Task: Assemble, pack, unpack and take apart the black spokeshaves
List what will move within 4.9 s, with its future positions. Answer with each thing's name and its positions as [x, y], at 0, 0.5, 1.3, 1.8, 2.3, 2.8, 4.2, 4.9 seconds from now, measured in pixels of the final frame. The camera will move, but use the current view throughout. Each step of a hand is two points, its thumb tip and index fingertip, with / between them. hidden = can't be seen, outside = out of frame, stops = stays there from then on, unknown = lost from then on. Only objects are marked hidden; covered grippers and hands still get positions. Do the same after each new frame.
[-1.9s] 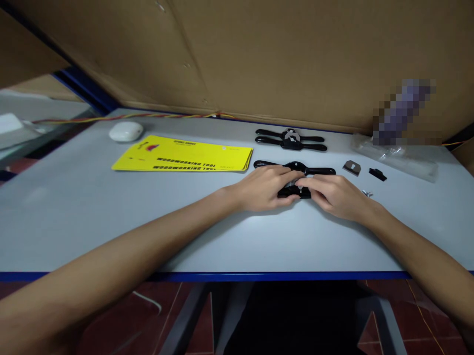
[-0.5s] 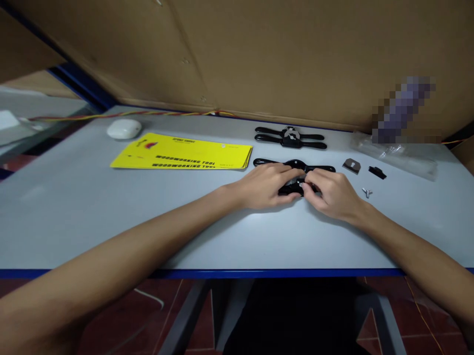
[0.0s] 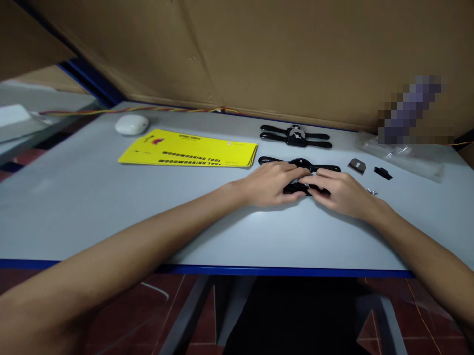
right hand: [311, 188]/[297, 185] [302, 187]/[310, 185] [317, 186]/[313, 185] [317, 186]/[315, 185] [317, 185]/[317, 183] [317, 185]/[323, 189] [313, 186]/[316, 192] [319, 185]/[307, 182]

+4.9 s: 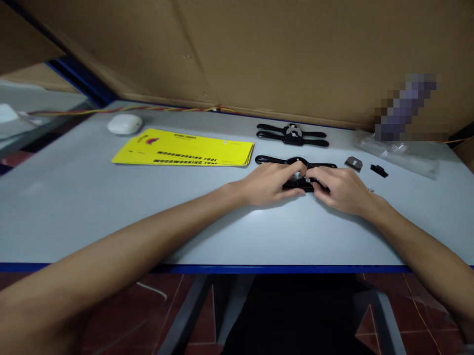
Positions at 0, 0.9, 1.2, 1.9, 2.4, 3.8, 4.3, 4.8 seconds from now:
black spokeshave: [304, 183] [306, 184] [306, 184] [306, 186] [307, 185] [305, 176] [292, 157] [280, 148]
silver wing screw: [307, 180] [310, 180] [310, 181] [309, 183] [308, 189] [305, 175] [291, 154] [279, 145]
left hand: [301, 190]/[301, 176] [303, 190]/[304, 170] [302, 190]/[304, 170] [303, 192]/[303, 174] [300, 189]/[297, 180] [304, 186]/[300, 167] [286, 166]/[280, 154] [276, 153]/[272, 148]
right hand: [316, 183]/[304, 181] [313, 183]/[299, 179] [311, 185]/[298, 181] [310, 188]/[300, 181] [312, 191]/[311, 186] [317, 187]/[310, 167] [326, 164]/[319, 147] [347, 159]/[346, 158]

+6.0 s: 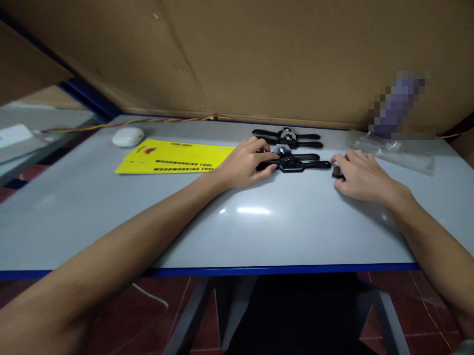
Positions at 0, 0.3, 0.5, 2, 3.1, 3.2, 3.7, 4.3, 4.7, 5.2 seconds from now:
black spokeshave: [291, 165] [291, 164] [291, 165] [304, 186] [304, 191] stops
gray metal spokeshave blade: [338, 172] [337, 173] [335, 175] [305, 181] stops
black spokeshave cap plate: [374, 169] [374, 169] [374, 169] [374, 169] [374, 169] [373, 169] [356, 162] [305, 192] stops
silver wing screw: hidden hidden hidden [364, 189] [364, 189] [364, 189] [364, 189] [364, 189] [364, 189] [350, 191]
left hand: [275, 166]/[279, 159] [277, 169]/[281, 157] [277, 171]/[281, 155] [299, 192]/[304, 199] [298, 191]/[311, 180] [298, 190]/[309, 177] [301, 194]/[306, 176] stops
right hand: [340, 178]/[336, 168] [339, 179]/[336, 172] [338, 176]/[335, 173] [309, 177]/[301, 179] [362, 155]/[370, 159] [365, 164]/[376, 166] [350, 161]/[354, 162] [310, 180]/[305, 175] [358, 190]/[368, 187] [353, 194]/[353, 195]

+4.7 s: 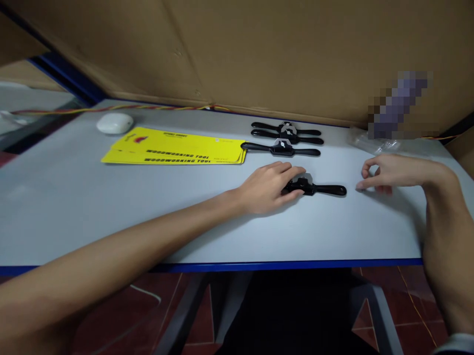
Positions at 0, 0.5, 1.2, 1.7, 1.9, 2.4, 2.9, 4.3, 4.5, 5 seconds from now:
silver wing screw: [361, 187] [349, 189] [315, 182] [311, 186] [312, 186] [305, 188] [301, 185] stops
left hand: [301, 190]/[303, 173] [302, 191]/[303, 175] [301, 194]/[302, 180] [303, 189]/[307, 179] [301, 189]/[305, 179] [301, 187]/[304, 180] [299, 186]/[303, 180] [298, 185]/[301, 181] [297, 186]/[300, 182] [296, 188]/[299, 187]
right hand: [356, 188]/[366, 185] [352, 192]/[351, 193] [315, 183]/[316, 186] [316, 186]/[311, 191] [315, 185]/[312, 191] [309, 188]/[304, 192] [309, 190]/[299, 193] [306, 189]/[296, 188] [305, 191]/[294, 187] [301, 191]/[301, 191]

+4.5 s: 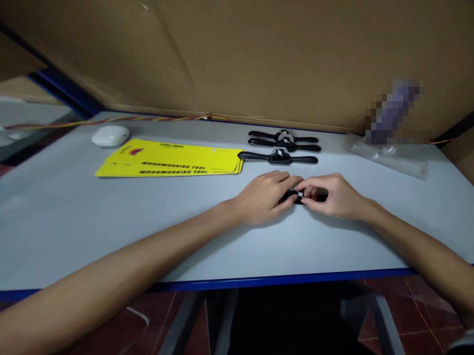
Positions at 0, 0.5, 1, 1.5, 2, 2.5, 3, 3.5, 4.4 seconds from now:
right hand: [304, 200]/[293, 196] [300, 200]/[300, 200] [298, 196]/[303, 203] [300, 198]/[293, 199] [303, 202]/[295, 197] [298, 196]/[309, 202] [302, 197]/[300, 197] [304, 200]/[310, 207] [297, 196]/[311, 200]

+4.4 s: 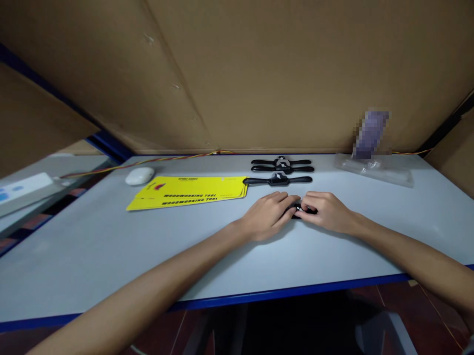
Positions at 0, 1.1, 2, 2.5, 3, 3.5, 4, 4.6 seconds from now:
right hand: [295, 212]/[308, 215] [301, 214]/[291, 210] [304, 208]/[299, 200] [303, 208]/[298, 201] [301, 214]/[296, 208] [298, 213]/[299, 208] [299, 209]/[305, 213] [302, 212]/[304, 214]

